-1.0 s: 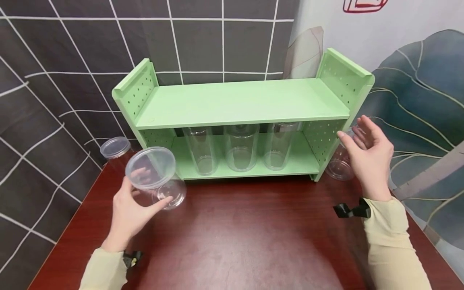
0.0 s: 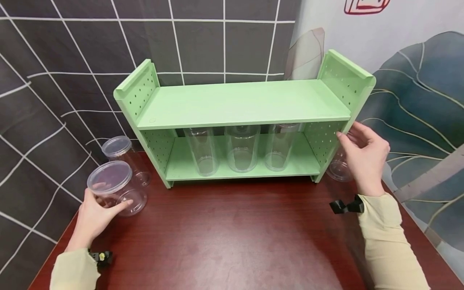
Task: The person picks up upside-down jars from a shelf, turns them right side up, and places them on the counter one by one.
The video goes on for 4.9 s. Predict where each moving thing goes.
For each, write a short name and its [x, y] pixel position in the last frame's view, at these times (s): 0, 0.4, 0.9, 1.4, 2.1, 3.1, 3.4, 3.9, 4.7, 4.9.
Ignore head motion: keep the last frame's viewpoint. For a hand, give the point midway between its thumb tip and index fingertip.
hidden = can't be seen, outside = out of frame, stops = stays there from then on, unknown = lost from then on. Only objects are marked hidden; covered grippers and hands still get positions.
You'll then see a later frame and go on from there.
tall clear lidded jar: [202, 149] [202, 149] [202, 149] [202, 149] [202, 149] [202, 149] [202, 148] [200, 147] [197, 161] [203, 165]
left hand: [117, 193] [111, 190] [93, 171] [118, 162] [175, 171] [204, 158] [206, 155] [206, 157] [203, 172] [206, 176]

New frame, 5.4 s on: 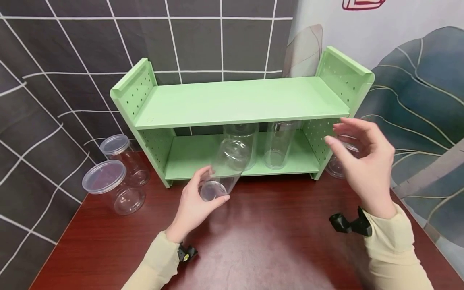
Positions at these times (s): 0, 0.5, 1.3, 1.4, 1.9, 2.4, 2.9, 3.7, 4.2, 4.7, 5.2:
tall clear lidded jar: [225, 170] [254, 191] [256, 200] [254, 198] [264, 189] [285, 178] [321, 167] [373, 166] [372, 177] stops
left hand: [222, 183] [244, 199] [252, 199] [248, 193] [179, 157] [147, 142] stops
right hand: [339, 130] [279, 176] [267, 199] [268, 199] [276, 190] [293, 184] [320, 175] [370, 176] [371, 187] [374, 181] [408, 150]

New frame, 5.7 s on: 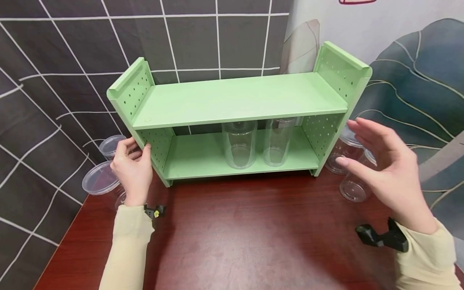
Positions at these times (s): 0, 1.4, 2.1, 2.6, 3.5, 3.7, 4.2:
large wide clear lidded jar: [240, 143] [240, 143] [235, 146] [235, 146] [235, 161] [236, 161] [237, 165]
left hand: [143, 141] [143, 141] [143, 141] [143, 141] [146, 143] [166, 154] [220, 186]
right hand: [353, 144] [248, 146] [242, 145] [242, 142] [242, 158] [244, 158] [248, 163]

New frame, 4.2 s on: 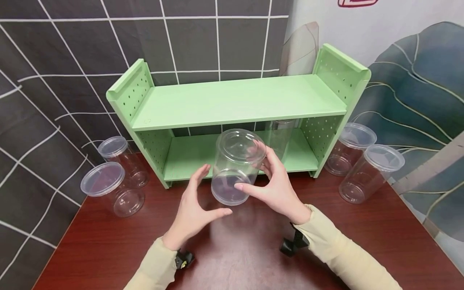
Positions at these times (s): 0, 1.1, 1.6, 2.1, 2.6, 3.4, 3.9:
large wide clear lidded jar: [237, 166] [220, 165] [190, 164] [165, 184] [151, 189] stops
left hand: [220, 188] [206, 183] [170, 176] [154, 180] [144, 182] [140, 180] [161, 178]
right hand: [247, 164] [271, 155] [351, 121] [345, 116] stops

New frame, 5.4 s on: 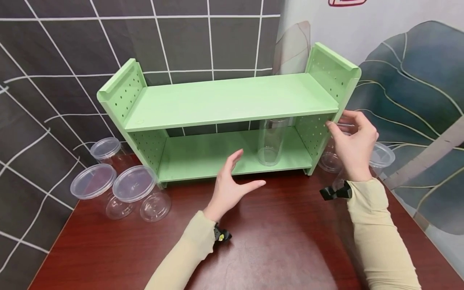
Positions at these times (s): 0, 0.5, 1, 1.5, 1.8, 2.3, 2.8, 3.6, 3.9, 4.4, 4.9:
slim clear lidded jar: [272, 140] [272, 140] [270, 139] [261, 146] [254, 152] [250, 162] [255, 175] [249, 188] [247, 189] [252, 189] [263, 180]
left hand: [255, 165] [265, 150] [268, 148] [263, 157] [256, 167] [245, 175] [242, 179] [248, 184] [247, 184] [172, 147] [132, 134]
right hand: [339, 116] [338, 116] [338, 116] [338, 116] [337, 116] [337, 117] [333, 118] [257, 191] [253, 195] [258, 195] [269, 184]

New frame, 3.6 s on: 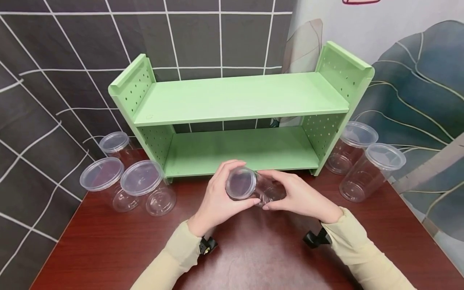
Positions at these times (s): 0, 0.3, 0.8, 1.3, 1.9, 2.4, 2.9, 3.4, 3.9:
slim clear lidded jar: [255, 187] [253, 187] [258, 188] [270, 180] [291, 170] [311, 167] [318, 172] stops
left hand: [255, 183] [254, 183] [181, 143] [142, 129] [142, 128] [137, 127] stops
right hand: [263, 190] [259, 194] [264, 194] [275, 184] [293, 175] [312, 174] [321, 176] [323, 179] [341, 161]

